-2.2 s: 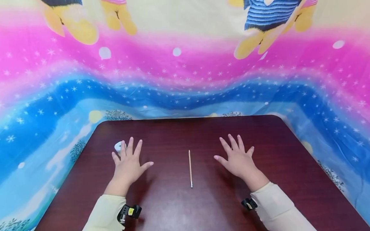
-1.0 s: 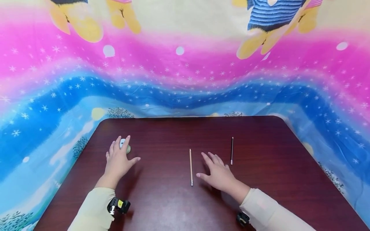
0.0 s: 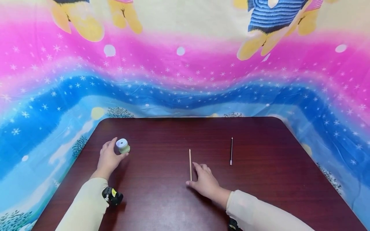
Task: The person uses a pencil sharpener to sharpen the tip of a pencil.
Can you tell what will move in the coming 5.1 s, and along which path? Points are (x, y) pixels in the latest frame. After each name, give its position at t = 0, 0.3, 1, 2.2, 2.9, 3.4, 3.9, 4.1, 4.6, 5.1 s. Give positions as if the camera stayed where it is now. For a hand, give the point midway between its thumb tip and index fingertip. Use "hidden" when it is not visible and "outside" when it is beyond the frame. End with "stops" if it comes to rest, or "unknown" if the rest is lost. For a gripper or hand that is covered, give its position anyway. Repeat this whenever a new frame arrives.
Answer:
green and white pencil sharpener: (123, 146) (123, 146) (122, 146) (123, 146) (125, 143) (129, 142) (133, 141) (136, 141) (142, 142) (148, 144)
yellow pencil: (191, 167) (191, 167) (193, 164) (193, 161) (194, 160) (196, 158) (198, 154) (200, 153) (204, 150) (207, 148)
left hand: (122, 146) (120, 146) (124, 143) (124, 144) (127, 142) (131, 140) (136, 139) (138, 138) (145, 141) (151, 141)
right hand: (191, 174) (191, 174) (195, 171) (201, 166) (201, 167) (204, 163) (209, 159) (212, 158) (217, 155) (221, 152)

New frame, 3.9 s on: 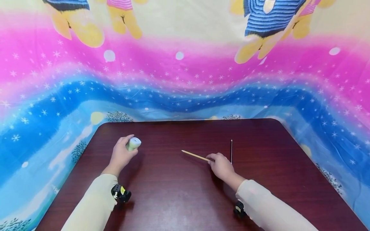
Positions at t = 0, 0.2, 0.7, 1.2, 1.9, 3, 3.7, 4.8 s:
green and white pencil sharpener: (134, 144) (136, 144) (142, 146) (148, 147) (156, 150) (163, 153) (168, 155) (172, 158)
yellow pencil: (198, 157) (200, 155) (204, 153) (207, 150) (208, 150) (202, 149) (195, 151) (195, 154)
left hand: (136, 142) (138, 142) (146, 144) (152, 144) (160, 149) (169, 153) (174, 156) (178, 160)
right hand: (209, 161) (212, 160) (217, 157) (221, 154) (224, 153) (219, 150) (213, 152) (210, 153)

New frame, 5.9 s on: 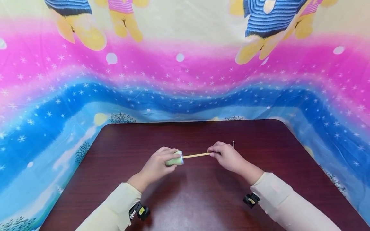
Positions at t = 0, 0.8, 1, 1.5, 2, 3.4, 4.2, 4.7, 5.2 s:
right hand: (211, 154) (212, 152) (213, 152) (212, 157) (212, 158) (211, 156) (211, 159) (212, 159) (213, 162)

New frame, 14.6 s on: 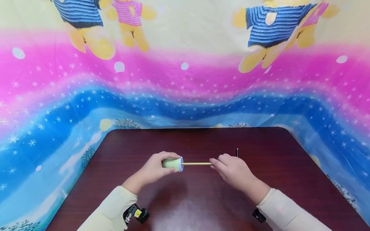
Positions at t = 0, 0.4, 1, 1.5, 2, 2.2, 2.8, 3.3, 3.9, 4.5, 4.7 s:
right hand: (213, 164) (211, 169) (213, 173) (210, 162) (212, 166) (211, 167) (212, 161) (212, 165) stops

